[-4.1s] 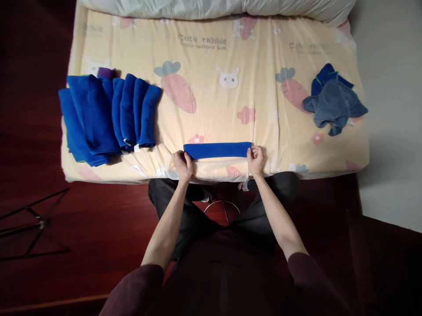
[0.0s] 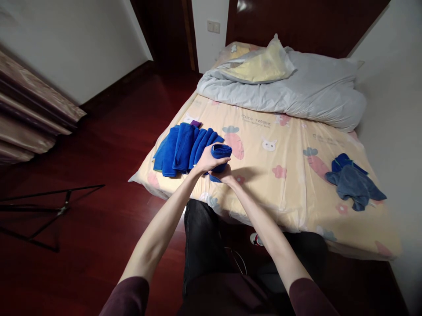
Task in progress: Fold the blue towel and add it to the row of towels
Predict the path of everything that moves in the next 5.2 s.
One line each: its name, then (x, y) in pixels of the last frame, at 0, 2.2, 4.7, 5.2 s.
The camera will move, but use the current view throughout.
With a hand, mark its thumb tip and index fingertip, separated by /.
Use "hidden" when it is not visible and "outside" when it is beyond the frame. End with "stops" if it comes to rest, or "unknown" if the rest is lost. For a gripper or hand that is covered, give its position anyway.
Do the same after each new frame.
grey-blue towel: (356, 185) (356, 185) (267, 171) (279, 198)
left hand: (231, 159)/(227, 149) (234, 184)/(243, 179) unknown

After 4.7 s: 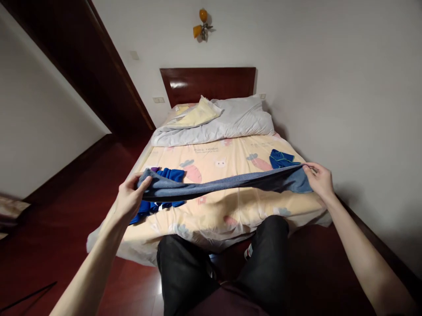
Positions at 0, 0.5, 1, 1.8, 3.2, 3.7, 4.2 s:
grey-blue towel: (226, 183) (227, 197) (238, 199) (236, 178) (237, 193) stops
right hand: (300, 169)/(298, 167) (323, 186)/(321, 182) (322, 178)/(321, 177) (290, 187)/(287, 186) (229, 196)/(227, 189) (239, 196)/(240, 189) (269, 195)/(271, 188)

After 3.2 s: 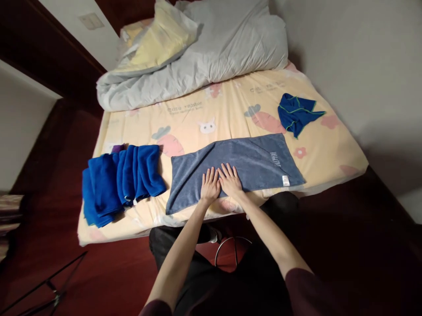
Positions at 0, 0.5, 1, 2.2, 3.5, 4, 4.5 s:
grey-blue towel: (232, 167) (230, 168) (229, 167) (234, 168) (230, 170) (229, 173) (224, 171)
left hand: (219, 179)/(218, 168) (201, 181)/(196, 170) (189, 183)/(185, 173) (183, 164)/(181, 156) (185, 157)/(186, 151) (180, 152)/(179, 152) (179, 147)/(180, 147)
right hand: (220, 176)/(217, 165) (234, 173)/(235, 162) (275, 165)/(277, 155) (276, 165)/(278, 155) (277, 144)/(276, 143) (263, 141)/(265, 140) (264, 131)/(268, 129)

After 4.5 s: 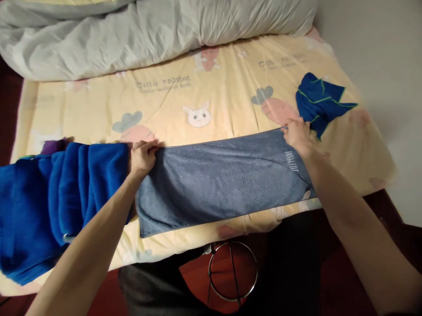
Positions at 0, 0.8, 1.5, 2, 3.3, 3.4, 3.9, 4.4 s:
grey-blue towel: (223, 181) (213, 183) (224, 180) (223, 178) (239, 173) (243, 176) (219, 177) (209, 180)
right hand: (278, 127)/(281, 124) (284, 143)/(288, 130) (278, 164)/(280, 145) (251, 151)/(251, 136) (220, 233)/(209, 219) (186, 250)/(173, 236) (149, 236)/(143, 228) (135, 244)/(135, 239)

